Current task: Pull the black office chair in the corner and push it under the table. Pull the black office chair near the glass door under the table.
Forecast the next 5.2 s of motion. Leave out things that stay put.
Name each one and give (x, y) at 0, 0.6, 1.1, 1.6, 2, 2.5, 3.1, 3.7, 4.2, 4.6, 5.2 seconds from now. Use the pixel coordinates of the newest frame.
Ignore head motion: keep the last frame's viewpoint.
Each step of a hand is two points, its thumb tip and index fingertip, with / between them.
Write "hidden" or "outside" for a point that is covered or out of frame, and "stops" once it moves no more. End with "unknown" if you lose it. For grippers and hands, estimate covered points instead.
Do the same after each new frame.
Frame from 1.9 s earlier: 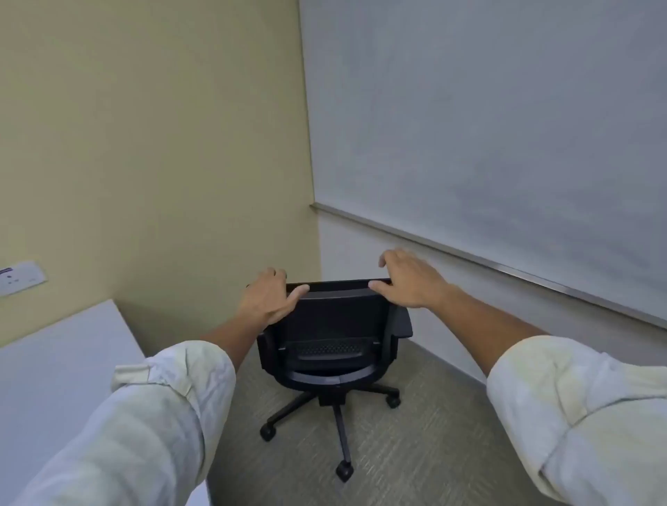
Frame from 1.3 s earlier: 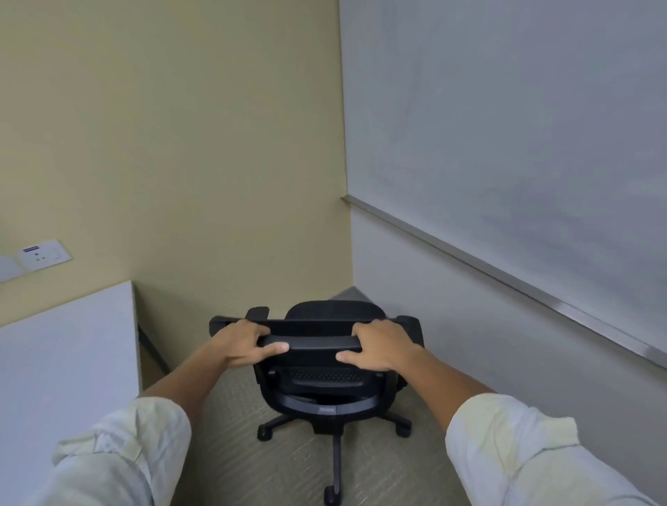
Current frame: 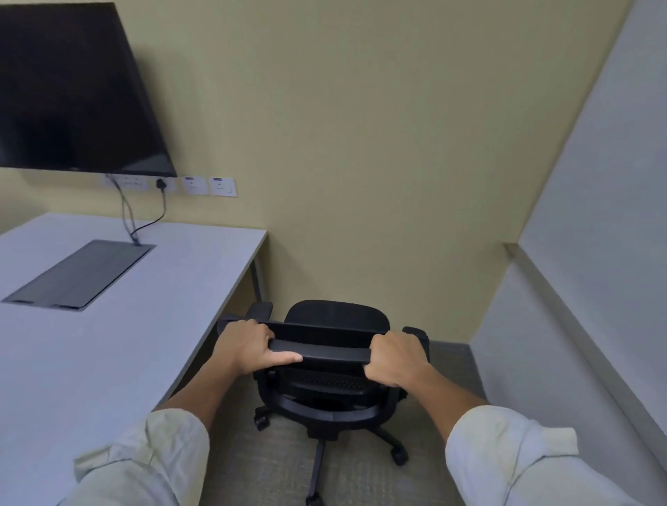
black office chair: (328, 378) (365, 402) (334, 375) (295, 321) (296, 286) (290, 264) (287, 260) (295, 254) (275, 278) hidden hidden
left hand: (300, 356)/(258, 354) (350, 393)/(298, 416) (341, 348)/(297, 383) (314, 283)/(283, 317) (309, 247)/(289, 278) (296, 231)/(279, 260) (292, 224)/(278, 252) (270, 230)/(257, 240) (162, 300)/(131, 322) outside unknown
right hand: (374, 365)/(381, 364) (412, 361)/(418, 359) (378, 315)/(380, 310) (336, 266)/(336, 265) (316, 237)/(318, 235) (298, 223)/(301, 220) (292, 220)/(295, 217) (280, 219)/(283, 219) (195, 271)/(185, 273) (1, 406)/outside unknown

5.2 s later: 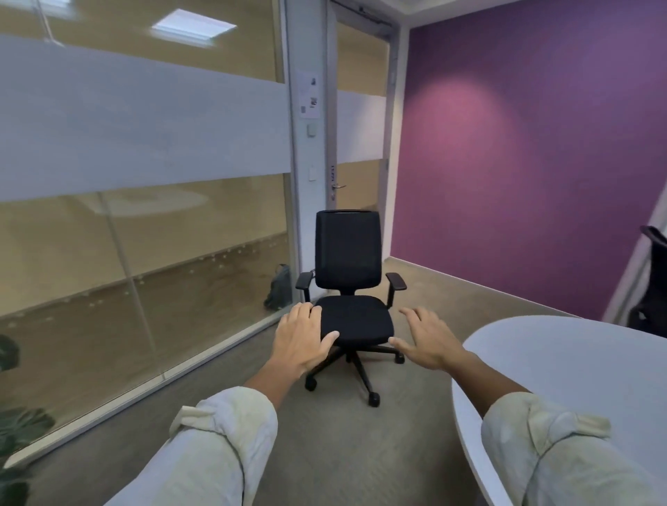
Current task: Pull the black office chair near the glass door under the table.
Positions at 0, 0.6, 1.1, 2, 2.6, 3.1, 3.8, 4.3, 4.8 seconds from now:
black office chair: (350, 297) (350, 297) (350, 297) (350, 297) (359, 257) (381, 260) (368, 293) (363, 306) (357, 313)
left hand: (335, 329)/(317, 310) (302, 263)/(288, 252) (267, 231)/(258, 222) (278, 195)/(272, 188) (286, 191)/(284, 186) (303, 194)/(304, 189) (337, 204)/(346, 197) (333, 220)/(337, 218) (337, 221)/(340, 222)
right hand: (389, 335)/(401, 307) (343, 252)/(357, 239) (304, 225)/(319, 217) (308, 198)/(320, 198) (318, 202)/(331, 204) (330, 208)/(345, 210) (327, 213)/(340, 214) (314, 220)/(317, 221) (316, 222)/(322, 226)

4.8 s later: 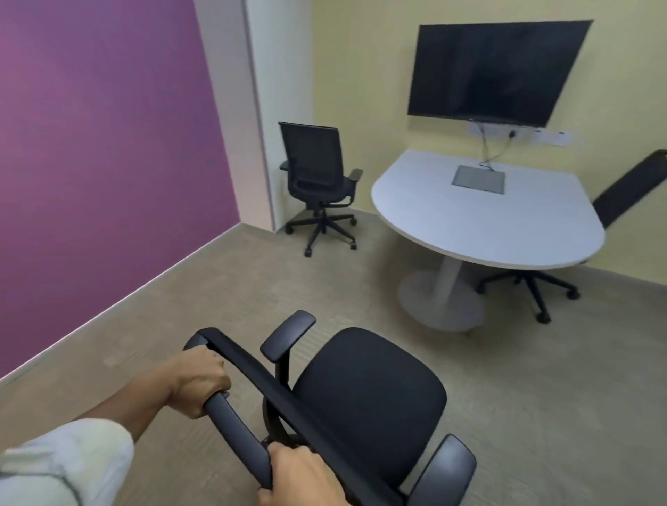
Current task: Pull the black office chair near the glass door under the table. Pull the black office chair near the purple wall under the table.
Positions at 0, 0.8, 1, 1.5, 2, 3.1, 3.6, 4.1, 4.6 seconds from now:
black office chair: (328, 417) (446, 348) (458, 333) (459, 297) (449, 288) (463, 260) (476, 244) (494, 247) (464, 324)
left hand: (215, 399)/(207, 395) (382, 320)/(376, 317) (413, 310)/(402, 303) (441, 286)/(423, 278) (454, 283)/(437, 277) (444, 251)/(436, 250) (458, 232)/(451, 230) (485, 237)/(473, 236) (484, 189)/(471, 195)
right hand: (262, 481)/(270, 453) (449, 361)/(457, 363) (476, 343)/(496, 350) (492, 307)/(511, 314) (506, 302)/(527, 311) (507, 270)/(516, 274) (513, 247)/(525, 249) (537, 246)/(551, 250) (522, 173)/(530, 185)

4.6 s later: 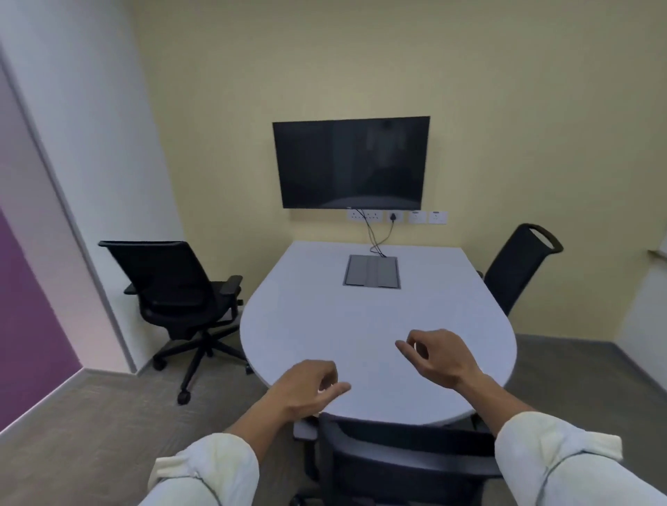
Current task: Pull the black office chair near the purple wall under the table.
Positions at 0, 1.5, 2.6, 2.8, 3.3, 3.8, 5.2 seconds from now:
black office chair: (182, 303) (182, 303) (182, 298) (185, 302) (183, 307) (173, 319) (238, 307)
left hand: (348, 384)/(332, 388) (70, 262)/(60, 257) (115, 246)/(115, 240) (121, 250)/(117, 247) (115, 253)/(110, 252) (92, 260)/(91, 258) (187, 240)/(186, 239)
right hand: (399, 342)/(416, 358) (117, 248)/(134, 236) (144, 250)/(160, 243) (157, 249)/(165, 247) (147, 253)/(152, 254) (112, 264)/(115, 267) (181, 249)/(179, 250)

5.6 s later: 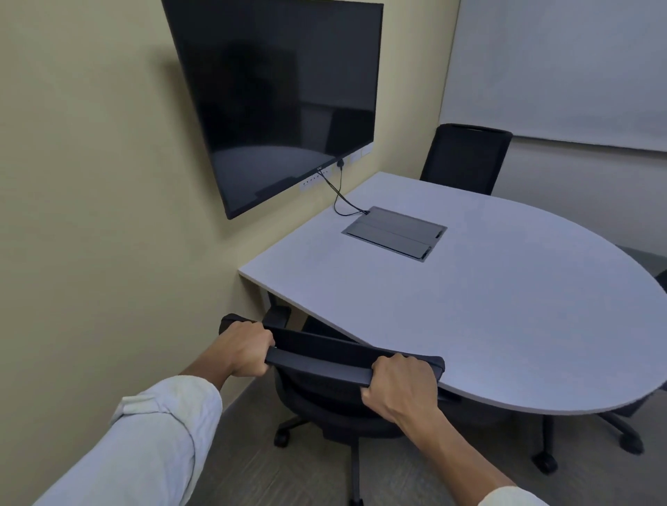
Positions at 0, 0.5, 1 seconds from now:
black office chair: (333, 388) (300, 325) (288, 315)
left hand: (259, 360)/(254, 359) (250, 296)/(250, 294) (245, 283)/(247, 282)
right hand: (372, 385)/(386, 389) (323, 326)/(331, 332) (311, 314)/(321, 322)

